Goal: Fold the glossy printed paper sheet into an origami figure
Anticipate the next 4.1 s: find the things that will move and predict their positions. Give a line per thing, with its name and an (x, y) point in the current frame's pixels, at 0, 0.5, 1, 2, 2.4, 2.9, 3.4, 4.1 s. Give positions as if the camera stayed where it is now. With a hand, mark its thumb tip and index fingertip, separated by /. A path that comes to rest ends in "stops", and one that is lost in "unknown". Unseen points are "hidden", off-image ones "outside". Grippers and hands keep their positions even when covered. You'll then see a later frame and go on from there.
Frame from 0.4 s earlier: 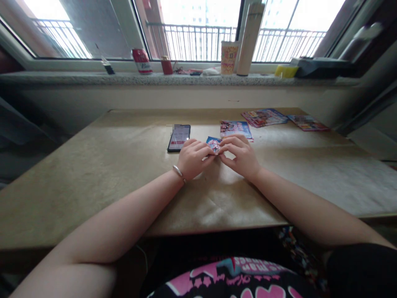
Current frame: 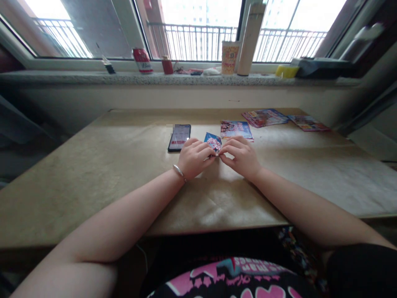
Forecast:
left hand: (216, 154)/(213, 157) (216, 156)/(212, 158) (216, 156)/(212, 158) (217, 156)/(211, 158) (216, 155)/(211, 158) (217, 155)/(211, 158) (211, 153)/(212, 155) (209, 159)/(214, 141)
right hand: (221, 154)/(220, 156) (220, 154)/(220, 156) (222, 154)/(221, 155) (222, 153)/(223, 155) (223, 153)/(223, 155) (225, 151)/(226, 154) (227, 149)/(227, 134) (232, 151)/(227, 149)

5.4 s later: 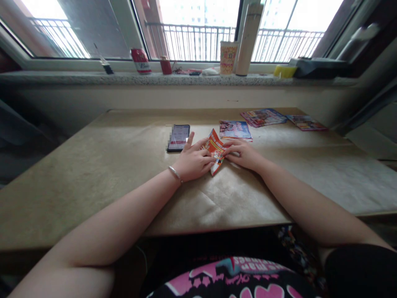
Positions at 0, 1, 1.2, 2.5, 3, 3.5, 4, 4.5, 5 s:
left hand: (214, 163)/(217, 162) (214, 162)/(214, 164) (213, 163)/(216, 164) (214, 169)/(221, 167) (215, 170)/(221, 169) (216, 170)/(223, 170) (217, 177)/(222, 163) (217, 174)/(221, 162) (218, 175)/(220, 141)
right hand: (226, 156)/(222, 156) (227, 148)/(228, 150) (228, 147)/(229, 150) (231, 143)/(234, 147) (227, 149)/(232, 151) (227, 150)/(229, 151) (225, 153)/(222, 149) (226, 153)/(223, 150) (224, 156)/(223, 155)

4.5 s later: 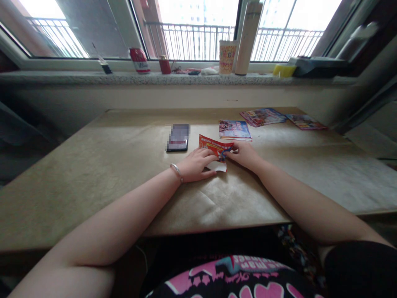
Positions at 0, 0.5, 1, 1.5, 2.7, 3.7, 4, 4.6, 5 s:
left hand: (216, 174)/(220, 161) (218, 175)/(219, 141) (213, 160)/(215, 135) (213, 159)/(214, 143) (211, 153)/(211, 147) (217, 169)/(220, 157) (217, 173)/(221, 162) (217, 173)/(223, 159) (221, 174)/(223, 163)

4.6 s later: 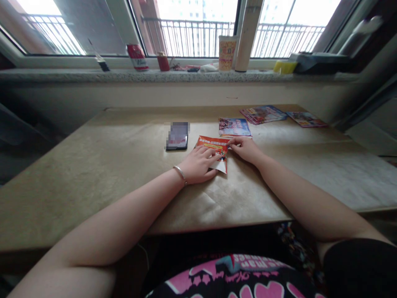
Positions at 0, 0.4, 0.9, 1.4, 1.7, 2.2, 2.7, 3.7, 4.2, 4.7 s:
left hand: (218, 171)/(224, 157) (222, 173)/(223, 161) (217, 172)/(222, 160) (217, 171)/(222, 158) (217, 169)/(220, 159) (216, 166)/(216, 153) (217, 167)/(214, 133) (210, 153)/(210, 133) (215, 151)/(214, 147) (213, 150)/(214, 147)
right hand: (230, 146)/(227, 147) (229, 147)/(227, 147) (225, 144)/(225, 144) (223, 146)/(224, 148) (222, 147)/(222, 147) (222, 151)/(222, 149) (221, 152)/(218, 150) (219, 156)/(213, 149) (221, 149)/(218, 148) (221, 148)/(221, 150)

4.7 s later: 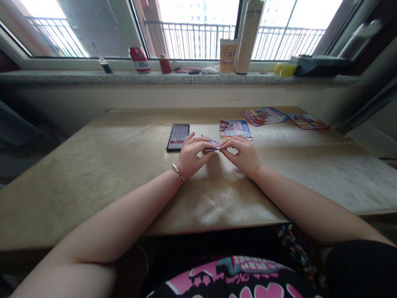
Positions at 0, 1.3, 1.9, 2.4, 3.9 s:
left hand: (214, 152)/(215, 149) (210, 150)/(215, 147) (212, 151)/(213, 152) (214, 151)/(213, 154) (214, 153)/(210, 156)

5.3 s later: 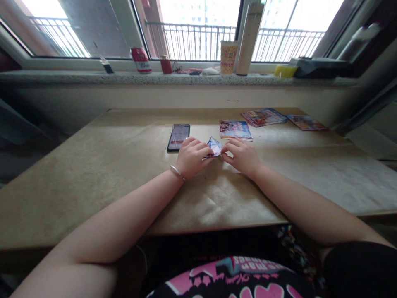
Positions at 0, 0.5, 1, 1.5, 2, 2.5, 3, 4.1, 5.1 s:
left hand: (215, 156)/(211, 156) (207, 152)/(210, 155) (204, 155)/(217, 147) (203, 154)/(214, 139) (212, 158)/(215, 159) (215, 166)/(219, 163) (216, 171)/(223, 168) (214, 170)/(224, 165) (217, 174)/(227, 169)
right hand: (224, 153)/(223, 155) (228, 147)/(227, 143) (230, 147)/(226, 139) (233, 147)/(232, 148) (236, 152)/(232, 154) (235, 153)/(231, 154) (230, 158)/(226, 156) (228, 148)/(229, 148) (229, 146)/(235, 150)

